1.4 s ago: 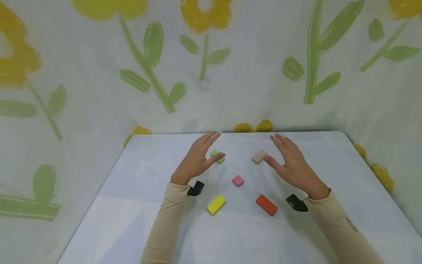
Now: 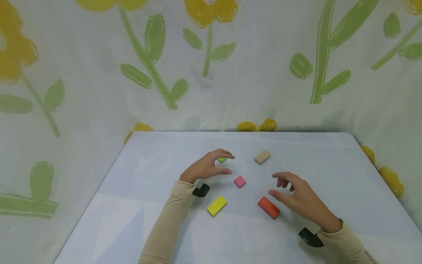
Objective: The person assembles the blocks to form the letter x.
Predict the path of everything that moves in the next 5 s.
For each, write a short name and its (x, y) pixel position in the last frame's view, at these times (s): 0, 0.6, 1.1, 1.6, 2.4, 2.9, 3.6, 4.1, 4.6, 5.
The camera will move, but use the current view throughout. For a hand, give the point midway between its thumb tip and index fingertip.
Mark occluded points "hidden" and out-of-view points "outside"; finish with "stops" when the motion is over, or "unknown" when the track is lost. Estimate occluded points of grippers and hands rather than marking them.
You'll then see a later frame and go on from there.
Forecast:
left hand: (232, 166) (234, 173) (236, 177) (237, 180) stops
right hand: (270, 186) (268, 194) (267, 201) (266, 206) (268, 210) (267, 211) stops

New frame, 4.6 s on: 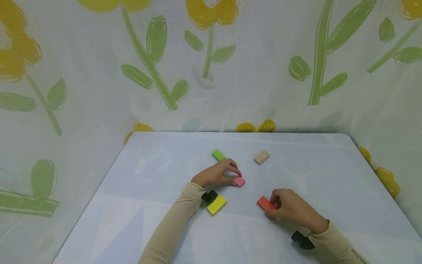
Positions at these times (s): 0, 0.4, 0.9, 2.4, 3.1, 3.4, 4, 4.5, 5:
red rectangular block: (268, 206) (268, 206) (267, 205) (265, 203) (262, 201) (261, 200) (260, 198) (258, 198) (256, 196)
right hand: (268, 213) (268, 212) (268, 212) (265, 209) (262, 207) (261, 206) (260, 204) (258, 203) (256, 201)

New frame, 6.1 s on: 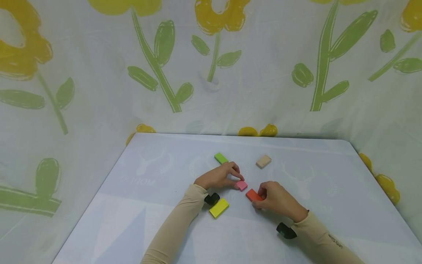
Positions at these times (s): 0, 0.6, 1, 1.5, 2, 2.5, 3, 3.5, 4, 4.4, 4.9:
right hand: (255, 203) (253, 201) (252, 200) (252, 200) (251, 200) (250, 200) (250, 200) (250, 200) (250, 199) (250, 200) (251, 192)

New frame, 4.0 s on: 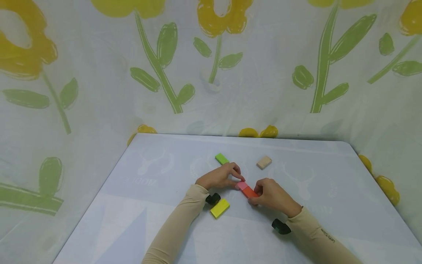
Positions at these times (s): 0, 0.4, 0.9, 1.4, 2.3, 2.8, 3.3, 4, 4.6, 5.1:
right hand: (251, 200) (251, 200) (252, 193) (255, 186) (253, 184) (252, 185) (250, 188) (249, 190) stops

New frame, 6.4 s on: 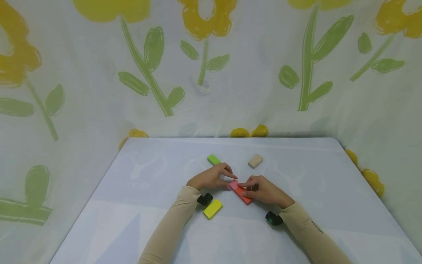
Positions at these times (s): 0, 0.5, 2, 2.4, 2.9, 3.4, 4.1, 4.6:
left hand: (233, 184) (229, 175) (209, 194) (210, 205) (213, 211) (213, 213) (213, 212) (212, 209)

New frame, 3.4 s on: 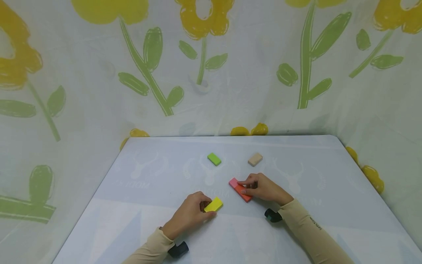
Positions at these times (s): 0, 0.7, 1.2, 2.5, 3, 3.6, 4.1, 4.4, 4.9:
yellow rectangular block: (213, 206) (213, 206) (212, 204) (215, 199) (217, 196) (218, 195) stops
left hand: (213, 211) (212, 210) (212, 207) (215, 202) (216, 200) (217, 198) stops

